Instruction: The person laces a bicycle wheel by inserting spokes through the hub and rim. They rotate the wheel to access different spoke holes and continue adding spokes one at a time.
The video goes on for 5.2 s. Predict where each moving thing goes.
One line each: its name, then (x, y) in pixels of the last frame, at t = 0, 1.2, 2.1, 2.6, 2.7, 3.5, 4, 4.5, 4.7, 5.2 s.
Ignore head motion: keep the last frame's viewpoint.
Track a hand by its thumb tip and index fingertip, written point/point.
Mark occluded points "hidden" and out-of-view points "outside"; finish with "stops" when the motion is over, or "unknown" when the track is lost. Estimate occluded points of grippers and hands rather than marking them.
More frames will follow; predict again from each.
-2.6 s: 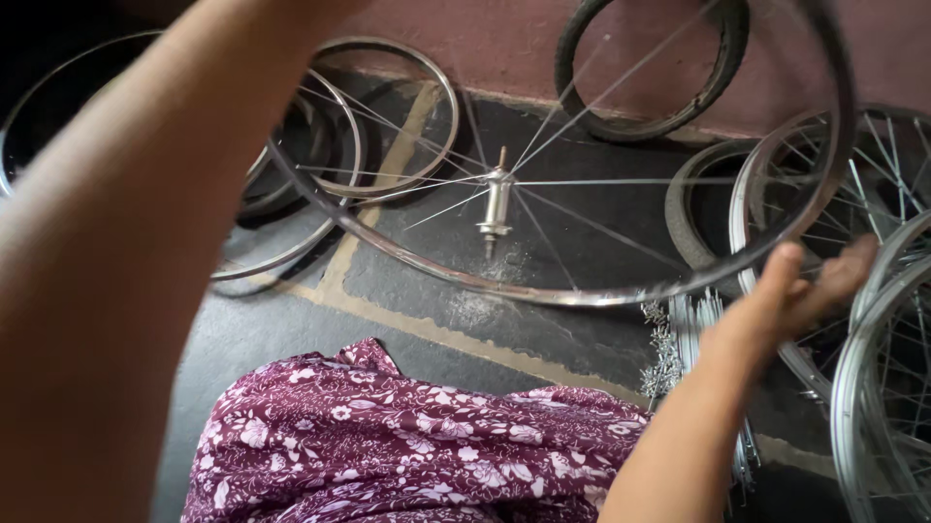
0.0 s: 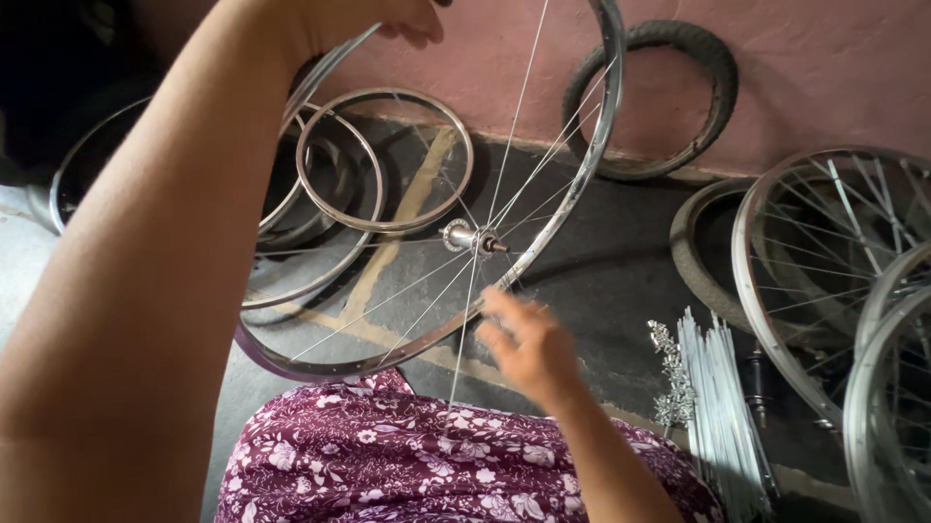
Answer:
partly laced bicycle wheel: hidden (425, 246) (421, 251) (423, 253) (422, 250) (455, 214) (460, 225) (434, 239) stops
right hand: (485, 327)/(489, 294) (485, 357)/(480, 339) (531, 282)/(537, 277) (476, 357)/(472, 356) (480, 354)/(473, 342) (489, 385)/(487, 391) (503, 378)/(503, 357) (457, 307)/(437, 293) (558, 209)/(558, 184) (544, 310)/(540, 305)

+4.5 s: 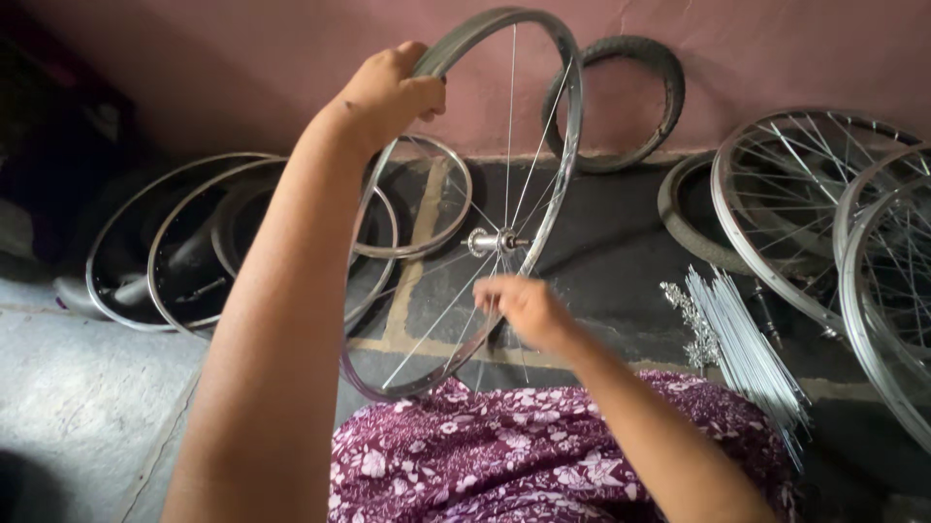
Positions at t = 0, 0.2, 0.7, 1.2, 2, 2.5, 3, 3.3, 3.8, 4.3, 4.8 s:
partly laced bicycle wheel: (483, 237) (484, 240) (483, 241) (487, 236) (488, 247) (437, 257) (442, 248) (449, 244) (463, 224) (449, 226) (482, 235)
left hand: (436, 95)/(433, 84) (431, 110)/(432, 90) (422, 118)/(424, 89) (429, 95)/(411, 79) (435, 134)/(433, 101) (359, 280)/(349, 207) (386, 362)/(369, 299) (397, 397)/(379, 345) (463, 393)/(422, 357) (409, 293)/(339, 222) (434, 398)/(391, 375)
right hand: (502, 300)/(482, 292) (573, 197)/(567, 178) (566, 299)/(562, 296) (557, 336)/(552, 327) (530, 355)/(525, 354) (475, 397)/(476, 394) (511, 358)/(510, 353) (510, 354)/(509, 350) (489, 380)/(484, 381) (490, 382)/(488, 383) (486, 395)/(484, 398)

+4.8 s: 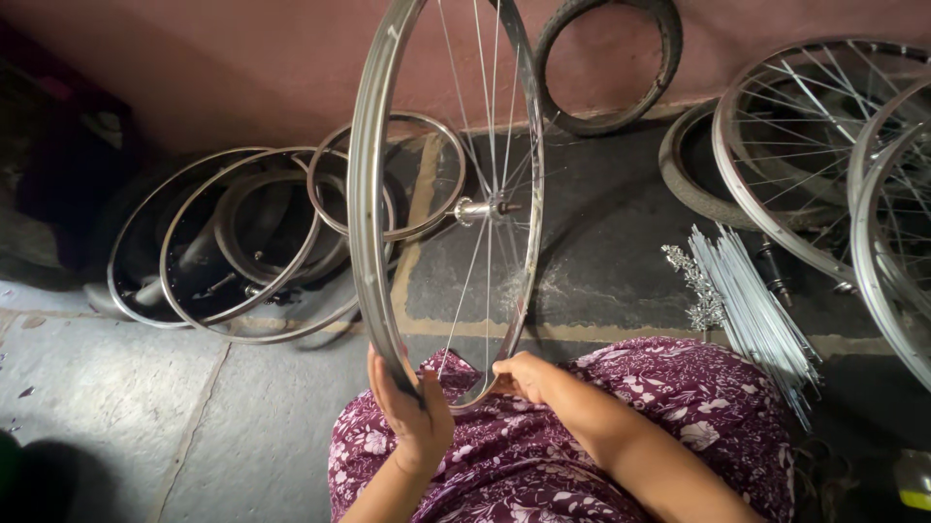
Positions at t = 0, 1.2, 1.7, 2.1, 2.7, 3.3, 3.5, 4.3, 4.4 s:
partly laced bicycle wheel: (471, 211) (472, 216) (462, 218) (458, 220) (480, 229) (479, 229) stops
left hand: (425, 377)/(377, 357) (435, 386)/(406, 345) (387, 295)/(346, 212) (345, 351)/(313, 260) (351, 363)/(335, 279) (358, 361)/(342, 282) (357, 362)/(342, 283) (377, 362)/(370, 305) (379, 365)/(373, 314)
right hand: (494, 368)/(492, 371) (490, 369)/(490, 369) (487, 371)/(488, 369) (522, 312)/(528, 301) (523, 199)/(531, 188) (475, 349)/(477, 351) (467, 331)/(461, 332) (473, 209)/(476, 202) (481, 200)/(502, 212)

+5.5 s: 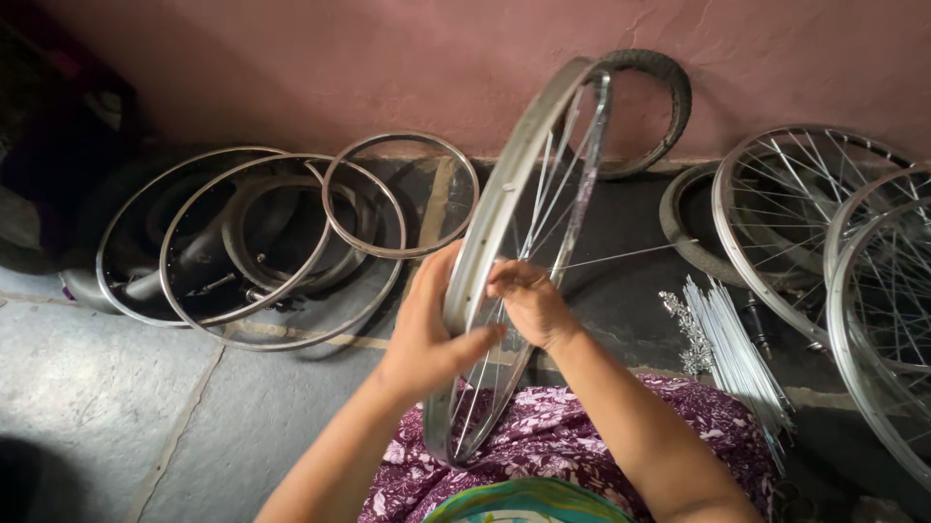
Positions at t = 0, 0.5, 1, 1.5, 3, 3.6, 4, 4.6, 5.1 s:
partly laced bicycle wheel: (516, 259) (497, 268) (503, 252) (508, 235) (502, 233) (509, 235) (518, 231) (510, 241) (475, 245)
pile of small spoke nipples: (689, 340) (689, 340) (688, 341) (687, 342) (665, 327) stops
left hand: (486, 341)/(466, 272) (456, 413)/(458, 381) (450, 364)/(451, 329) (446, 340)/(448, 301) (439, 350)/(443, 313) (444, 360)/(440, 322) (453, 352)/(451, 315) (474, 345)/(480, 319) (385, 336)/(384, 319)
right hand: (497, 284)/(493, 275) (470, 327)/(469, 321) (652, 279)/(650, 276) (690, 359)/(705, 368) (657, 361)/(657, 329) (679, 337)/(674, 318) (657, 363)/(655, 357) (638, 352)/(643, 359) (625, 358)/(623, 350)

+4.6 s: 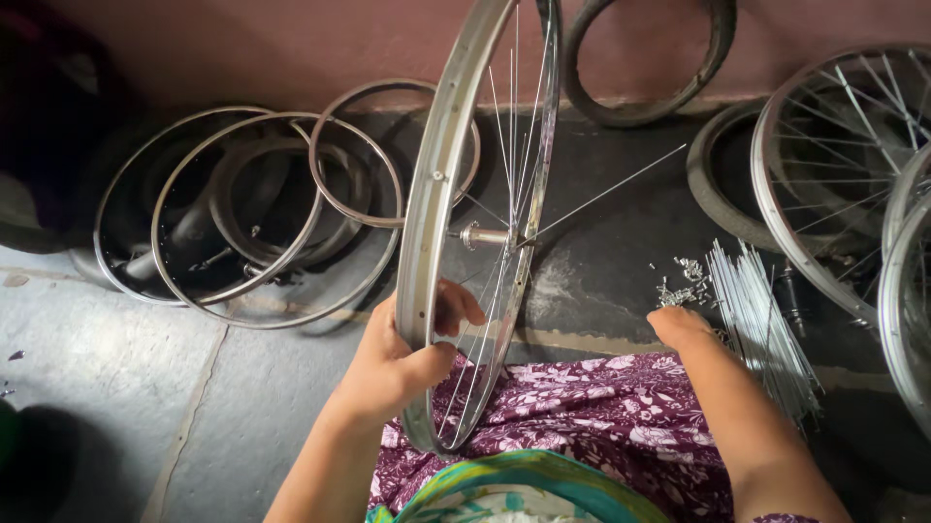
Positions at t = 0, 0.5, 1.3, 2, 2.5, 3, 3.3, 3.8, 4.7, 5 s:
partly laced bicycle wheel: (484, 234) (446, 238) (478, 236) (489, 240) (526, 237) (532, 245) (530, 242) (506, 253) (495, 261) (493, 262)
left hand: (441, 357)/(450, 326) (347, 345)/(345, 326) (355, 360)/(341, 342) (371, 361)/(354, 346) (598, 324)/(589, 310) (590, 330)/(604, 325) (601, 318)/(610, 319) (588, 322)/(596, 322) (587, 320)/(599, 314) (590, 323)/(602, 322)
right hand: (653, 318)/(658, 324) (636, 330)/(634, 320) (526, 219)/(525, 215) (568, 229)/(568, 227) (538, 449)/(539, 440) (572, 467)/(572, 460) (576, 462)/(577, 456) (641, 440)/(644, 436) (596, 347)/(602, 337) (604, 349)/(602, 340)

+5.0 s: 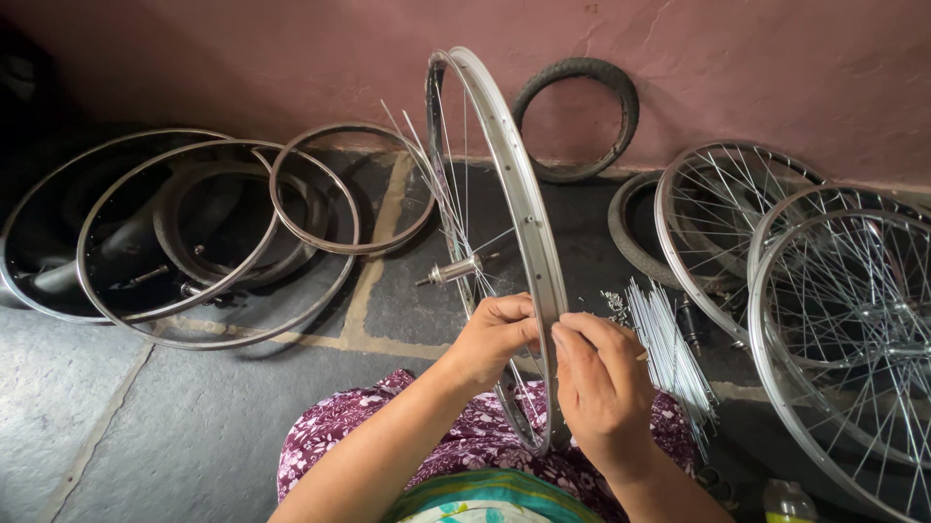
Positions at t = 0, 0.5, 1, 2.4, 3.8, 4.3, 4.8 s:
partly laced bicycle wheel: (465, 267) (469, 268) (465, 269) (473, 267) (464, 255) (444, 255) (459, 258)
left hand: (543, 325)/(552, 326) (542, 331)/(553, 323) (538, 328)/(556, 328) (531, 338)/(544, 337) (499, 343)/(485, 284) (342, 365)/(354, 334) (345, 360)/(350, 338)
right hand: (559, 335)/(560, 323) (554, 344)/(548, 329) (571, 389)/(592, 363) (557, 422)/(571, 394) (465, 438)/(486, 366) (485, 312)/(480, 299) (471, 307)/(474, 303)

